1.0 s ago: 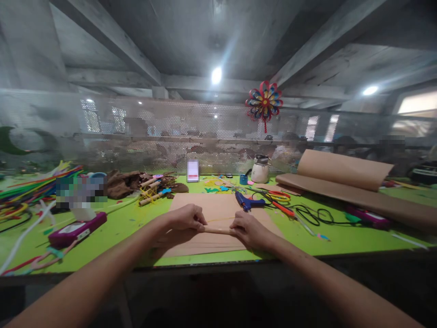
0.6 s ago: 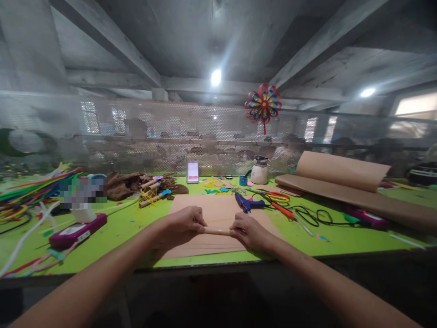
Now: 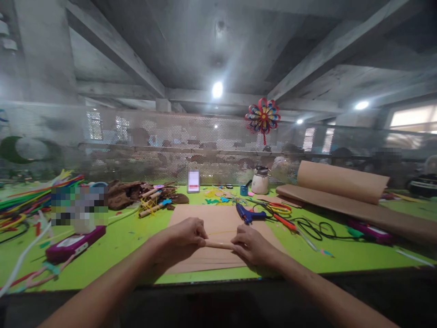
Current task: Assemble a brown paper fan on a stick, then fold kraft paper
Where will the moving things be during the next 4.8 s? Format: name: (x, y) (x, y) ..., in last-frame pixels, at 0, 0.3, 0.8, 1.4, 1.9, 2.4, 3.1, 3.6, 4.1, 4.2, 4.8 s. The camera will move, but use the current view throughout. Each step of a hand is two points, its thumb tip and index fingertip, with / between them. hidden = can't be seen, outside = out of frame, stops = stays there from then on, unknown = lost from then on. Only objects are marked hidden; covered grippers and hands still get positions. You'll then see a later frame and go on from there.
brown paper fan on a stick: (221, 245) (221, 245) (221, 245) (220, 242) (222, 202) (223, 207) (223, 215) (218, 210) (216, 205) (215, 206) (216, 209)
blue hot glue gun: (246, 214) (246, 214) (246, 214) (246, 214) (246, 214) (246, 214) (246, 214) (246, 214) (245, 213) (245, 214) (250, 203)
left hand: (207, 245)/(207, 247) (204, 244)/(207, 247) (204, 243)/(208, 244) (205, 226)/(205, 223) (222, 220)/(228, 221) (225, 214)/(230, 210) (224, 213)/(229, 211) (221, 207)/(226, 207) (221, 201)/(222, 205) (219, 204)/(220, 206) (218, 207)/(219, 210)
right hand: (232, 249)/(235, 251) (232, 247)/(236, 251) (233, 246)/(237, 252) (235, 247)/(237, 252) (234, 223)/(230, 233) (231, 228)/(227, 232) (229, 237)/(219, 242) (249, 219)/(247, 224) (253, 218)/(248, 215) (253, 218)/(247, 216) (249, 205)/(249, 219)

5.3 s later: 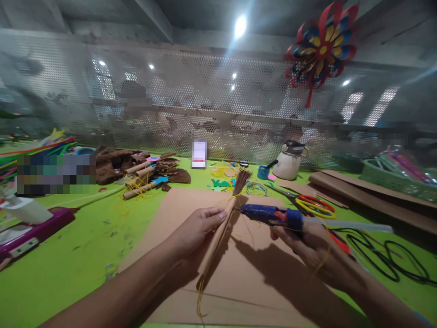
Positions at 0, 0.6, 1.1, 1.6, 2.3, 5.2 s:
brown paper fan on a stick: (225, 221) (225, 218) (226, 221) (223, 217) (224, 215) (232, 237)
blue hot glue gun: (277, 218) (275, 225) (278, 217) (269, 237) (272, 231) hidden
right hand: (275, 230)/(275, 240) (273, 239)/(277, 252) (276, 229)/(284, 248) (269, 250)/(269, 257) (271, 243)/(265, 243) (245, 234)/(240, 230)

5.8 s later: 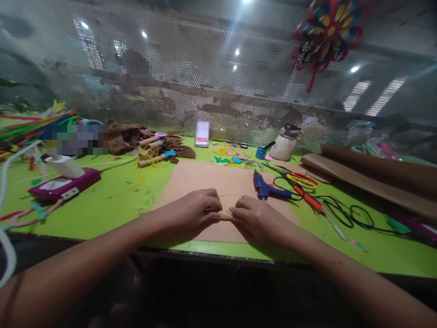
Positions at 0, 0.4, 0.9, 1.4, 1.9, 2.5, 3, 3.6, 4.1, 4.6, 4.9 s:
brown paper fan on a stick: (227, 216) (225, 215) (223, 216) (217, 213) (215, 214) (215, 213) (213, 213) stops
left hand: (228, 215)/(222, 221) (214, 214)/(220, 217) (211, 214)/(221, 215) (210, 214)/(214, 214) (199, 211)/(200, 220) (206, 212)/(197, 214) (195, 214)/(193, 214) (198, 214)/(195, 212) (202, 218)/(196, 213) (197, 219)/(196, 213) (198, 217)/(195, 211)
right hand: (235, 220)/(238, 225) (235, 218)/(236, 224) (234, 217)/(232, 218) (219, 218)/(223, 223) (220, 218)/(220, 217) (220, 217)/(224, 222) stops

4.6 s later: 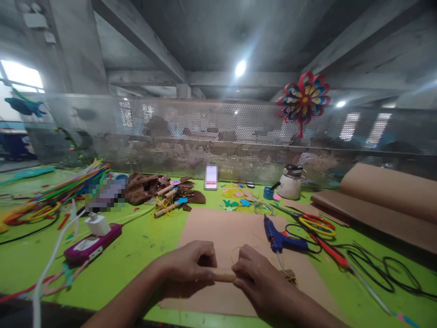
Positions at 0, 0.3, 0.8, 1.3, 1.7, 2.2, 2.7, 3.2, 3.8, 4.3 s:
brown paper fan on a stick: (229, 275) (228, 274) (228, 275) (228, 275) (226, 275) (227, 277) (235, 249) (228, 208) (238, 213) (238, 229)
left hand: (215, 281)/(214, 272) (216, 279)/(212, 270) (206, 277)/(211, 277) (209, 274)/(207, 282) (205, 274)/(203, 282) (207, 276)/(205, 280) (210, 256)/(205, 264) (229, 239)/(229, 240) (219, 246)/(223, 242) (228, 201)/(229, 205)
right hand: (239, 281)/(239, 282) (239, 280)/(242, 283) (239, 280)/(240, 282) (239, 280)/(242, 285) (240, 281)/(237, 281) (239, 281)/(240, 284) (253, 258)/(248, 261) (225, 235)/(221, 240) (250, 231)/(257, 247) (256, 243)/(265, 258)

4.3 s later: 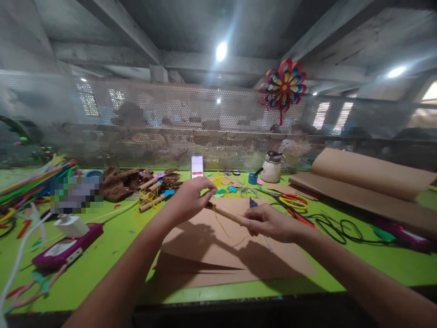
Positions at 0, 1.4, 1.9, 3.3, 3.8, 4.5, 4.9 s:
brown paper fan on a stick: (226, 213) (223, 190) (227, 198) (219, 187) (218, 193) (213, 203) (218, 198)
left hand: (215, 189)/(217, 192) (228, 202)/(228, 217) (164, 174)/(164, 177) (220, 198)/(225, 197) (197, 190)/(200, 184) (181, 179)/(180, 168) (156, 175)/(160, 170)
right hand: (243, 223)/(251, 235) (247, 203)/(245, 204) (247, 209)/(249, 209) (243, 211)/(240, 206) (243, 217)/(239, 210) (243, 223)/(239, 218) (246, 218)/(241, 213)

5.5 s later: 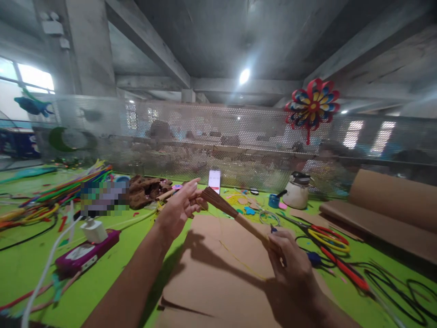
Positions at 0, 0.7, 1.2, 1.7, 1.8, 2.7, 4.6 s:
brown paper fan on a stick: (240, 220) (272, 195) (285, 190) (248, 206) (239, 214) (237, 213) (263, 205)
left hand: (200, 186)/(201, 180) (233, 213)/(239, 222) (284, 319)/outside (208, 185)/(207, 176) (211, 187)/(216, 176) (242, 214)/(249, 211) (272, 285)/(273, 297)
right hand: (271, 247)/(267, 243) (289, 220)/(289, 218) (290, 212)/(290, 214) (267, 234)/(260, 240) (259, 241)/(254, 247) (252, 239)/(245, 244) (272, 227)/(268, 230)

